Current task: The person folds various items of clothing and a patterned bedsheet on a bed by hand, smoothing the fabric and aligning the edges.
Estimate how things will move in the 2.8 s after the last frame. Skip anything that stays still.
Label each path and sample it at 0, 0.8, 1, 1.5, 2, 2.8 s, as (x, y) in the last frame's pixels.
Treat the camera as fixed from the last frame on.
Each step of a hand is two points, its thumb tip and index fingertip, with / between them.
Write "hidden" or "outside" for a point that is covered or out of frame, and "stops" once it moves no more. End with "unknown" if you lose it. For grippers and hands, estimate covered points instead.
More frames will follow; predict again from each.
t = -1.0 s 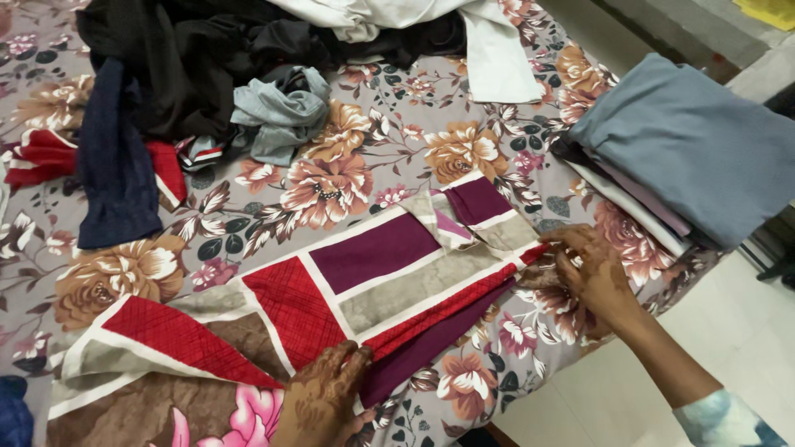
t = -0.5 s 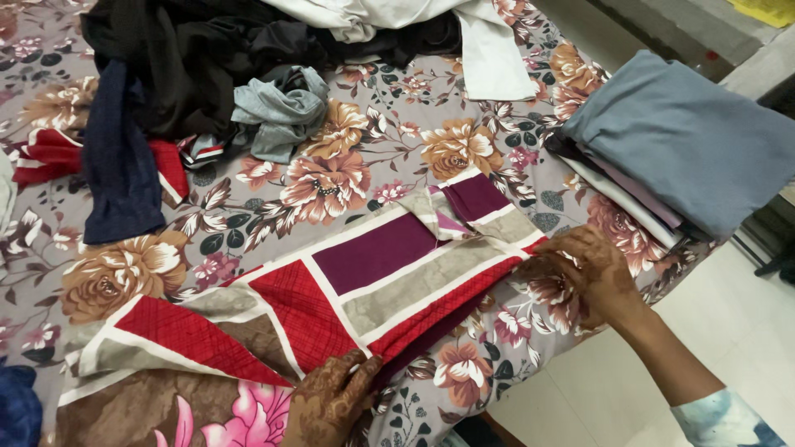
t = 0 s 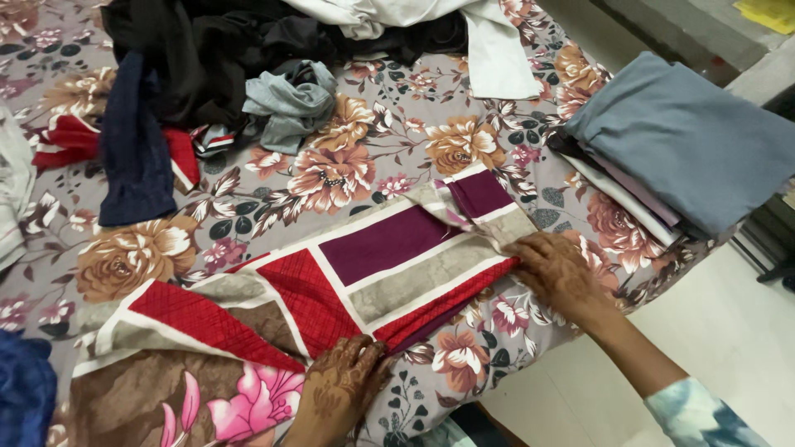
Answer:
left hand: (385, 371)/(380, 346) (270, 371)/(263, 339) (263, 376)/(249, 348) outside/(108, 419) (248, 350)/(221, 307) (196, 295)/(169, 274)
right hand: (518, 274)/(515, 246) (375, 315)/(363, 283) (291, 386)/(273, 351) (287, 410)/(247, 402) (312, 344)/(299, 309) (428, 185)/(432, 179)

